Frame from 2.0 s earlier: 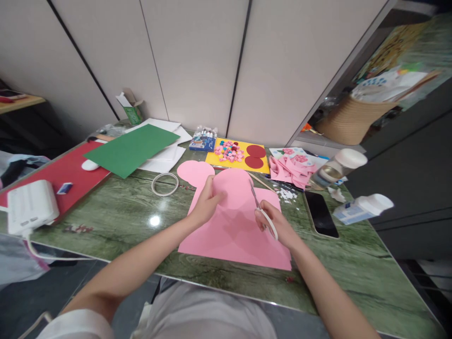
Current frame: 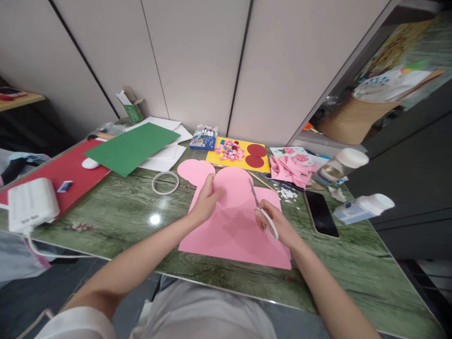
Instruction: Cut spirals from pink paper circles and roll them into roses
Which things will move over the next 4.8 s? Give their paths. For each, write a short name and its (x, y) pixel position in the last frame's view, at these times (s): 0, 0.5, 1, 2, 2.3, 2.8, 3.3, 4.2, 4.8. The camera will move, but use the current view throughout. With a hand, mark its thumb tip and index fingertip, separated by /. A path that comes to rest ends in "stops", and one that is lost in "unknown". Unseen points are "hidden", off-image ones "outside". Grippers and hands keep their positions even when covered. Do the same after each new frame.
left hand: (224, 189)/(224, 179) (221, 185)/(221, 178) (231, 190)/(226, 178) (231, 190)/(226, 179) (232, 192)/(226, 180) (231, 192)/(225, 177) (227, 188)/(224, 179) stops

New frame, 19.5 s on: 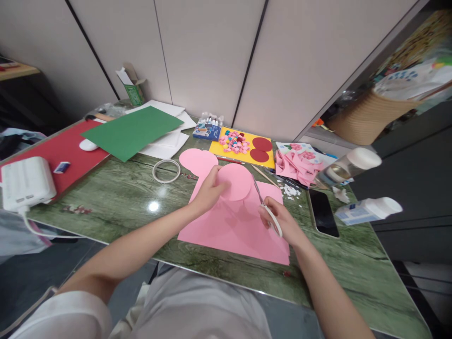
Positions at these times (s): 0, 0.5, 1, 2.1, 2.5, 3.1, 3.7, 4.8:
white-handled scissors: (263, 205) (263, 204) (282, 197) (263, 205) stops
right hand: (259, 209)/(267, 215) (258, 209)/(266, 214) (290, 187)/(283, 200) (257, 209)/(265, 215) (258, 208)/(265, 215) (259, 208)/(266, 215) (257, 210)/(265, 214) (255, 209)/(263, 215)

